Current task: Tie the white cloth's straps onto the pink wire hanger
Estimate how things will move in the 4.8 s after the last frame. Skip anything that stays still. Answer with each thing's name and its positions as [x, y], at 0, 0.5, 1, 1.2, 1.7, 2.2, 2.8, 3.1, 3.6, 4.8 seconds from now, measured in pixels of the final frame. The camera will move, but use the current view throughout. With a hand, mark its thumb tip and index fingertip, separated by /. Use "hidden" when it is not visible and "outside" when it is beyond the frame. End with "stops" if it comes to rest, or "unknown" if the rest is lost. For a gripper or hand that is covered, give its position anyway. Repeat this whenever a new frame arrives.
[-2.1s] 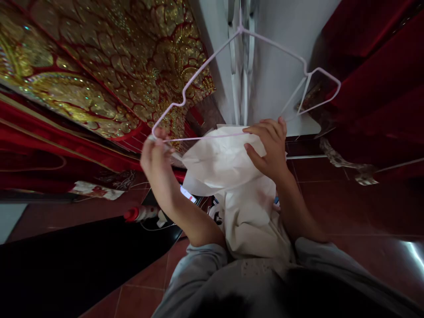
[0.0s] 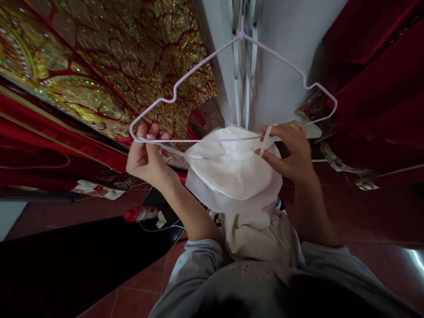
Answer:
white cloth with straps: [235, 175] [234, 178] [237, 177] [238, 177] [241, 177] [257, 173] [246, 178] [249, 178] [238, 175] [260, 171]
left hand: [149, 135]/[143, 127] [155, 116]/[144, 118] [173, 108]/[162, 95] [182, 97]/[170, 92] [166, 125]/[162, 124] [174, 124]/[173, 130] [182, 129]/[179, 131] [213, 149]/[214, 145] [150, 134]/[154, 130] [188, 125]/[195, 134]
right hand: [256, 150]/[256, 132] [250, 154]/[251, 129] [252, 153]/[255, 125] [250, 153]/[252, 127] [251, 154]/[254, 126] [321, 105]/[332, 89] [254, 149]/[252, 135] [251, 146]/[249, 137] [255, 142]/[251, 136] [287, 116]/[291, 89]

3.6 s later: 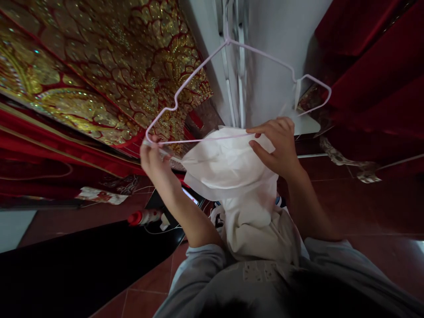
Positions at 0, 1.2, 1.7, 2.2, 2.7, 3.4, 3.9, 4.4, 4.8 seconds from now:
pink wire hanger: [235, 91] [233, 88] [241, 87] [244, 89] [244, 87] [244, 89] [240, 91] [243, 88] [238, 89]
white cloth with straps: [235, 175] [255, 170] [232, 171] [240, 174] [249, 171] [250, 172] [242, 177] [232, 174] [237, 175]
left hand: [146, 139]/[150, 134] [181, 128]/[189, 136] [141, 150]/[135, 145] [173, 115]/[167, 115] [193, 136]/[195, 139] [190, 136]/[191, 142] [189, 149]/[198, 146] [138, 141]/[146, 132] [160, 131]/[175, 140]
right hand: [250, 141]/[246, 135] [279, 114]/[282, 87] [257, 142]/[258, 125] [261, 145]/[262, 126] [315, 125]/[357, 86] [311, 96]/[323, 70] [250, 146]/[247, 138] [252, 147]/[248, 138] [308, 107]/[318, 103]

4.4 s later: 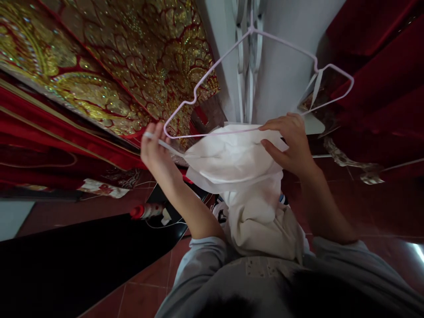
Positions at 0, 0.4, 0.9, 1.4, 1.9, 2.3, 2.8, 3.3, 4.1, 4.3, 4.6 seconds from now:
white cloth with straps: [240, 170] [245, 170] [247, 170] [251, 166] [256, 169] [245, 170] [246, 168] [247, 169] [254, 167] [249, 171] [251, 171]
left hand: [146, 133]/[154, 124] [171, 123]/[184, 133] [176, 126]/[186, 136] [179, 129]/[190, 137] [178, 130]/[189, 138] [166, 142]/[167, 134] [196, 115]/[193, 115] [184, 124]/[191, 130] [176, 121]/[183, 128] [188, 127]/[194, 130] [203, 139]/[211, 137]
right hand: [261, 143]/[257, 133] [322, 104]/[331, 100] [289, 108]/[306, 89] [335, 72]/[376, 20] [309, 124]/[325, 99] [261, 139]/[260, 128] [264, 136]/[263, 128] [261, 136]/[258, 127] [292, 117]/[301, 91] [256, 146]/[252, 138] [261, 133]/[259, 134]

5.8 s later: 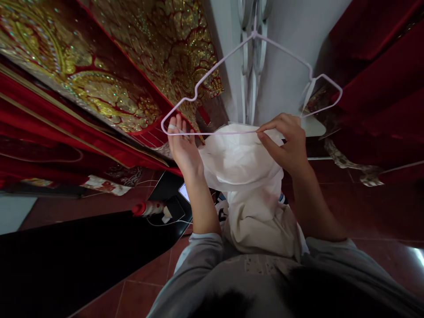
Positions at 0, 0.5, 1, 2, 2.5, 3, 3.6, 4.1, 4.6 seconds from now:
pink wire hanger: [253, 86] [253, 84] [256, 84] [260, 80] [260, 82] [264, 81] [259, 85] [261, 88] [264, 85]
white cloth with straps: [244, 170] [252, 169] [253, 169] [260, 160] [261, 159] [265, 158] [256, 169] [254, 170] [248, 168]
left hand: [172, 129]/[173, 118] [189, 129]/[189, 135] [192, 126]/[191, 138] [205, 134]/[200, 140] [205, 135]/[200, 140] [203, 133]/[199, 139] [210, 137]/[206, 141] [206, 137]/[201, 135] [187, 133]/[190, 122]
right hand: [257, 134]/[256, 136] [286, 123]/[284, 119] [316, 105]/[345, 84] [336, 79]/[362, 46] [329, 73]/[359, 43] unknown

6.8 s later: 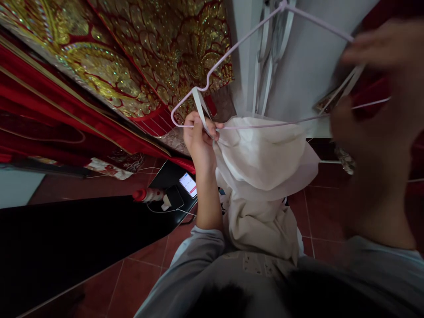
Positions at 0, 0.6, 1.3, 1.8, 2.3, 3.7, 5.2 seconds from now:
pink wire hanger: [282, 71] [270, 72] [268, 72] [274, 72] [270, 69] [284, 72] [275, 74]
white cloth with straps: [264, 164] [252, 168] [254, 166] [262, 166] [266, 159] [250, 166] [263, 166]
left hand: [196, 106]/[201, 120] [215, 128]/[221, 126] [202, 120]/[216, 118] [205, 121]/[214, 128] [202, 119]/[214, 128] [201, 101]/[186, 100] [199, 112]/[189, 116]

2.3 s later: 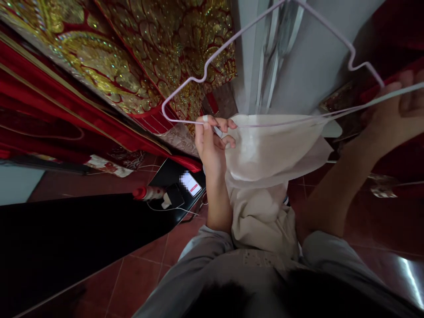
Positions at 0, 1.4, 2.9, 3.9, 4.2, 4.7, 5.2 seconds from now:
pink wire hanger: [278, 64] [294, 66] [283, 69] [276, 66] [274, 68] stops
white cloth with straps: [270, 159] [253, 166] [267, 166] [249, 164] [251, 165] [261, 166] [265, 165]
left hand: [205, 116]/[216, 126] [204, 97]/[188, 96] [201, 109]/[191, 113] [158, 122]/[162, 110] [205, 108]/[205, 102] [223, 118]/[225, 126] [214, 109]/[218, 119]

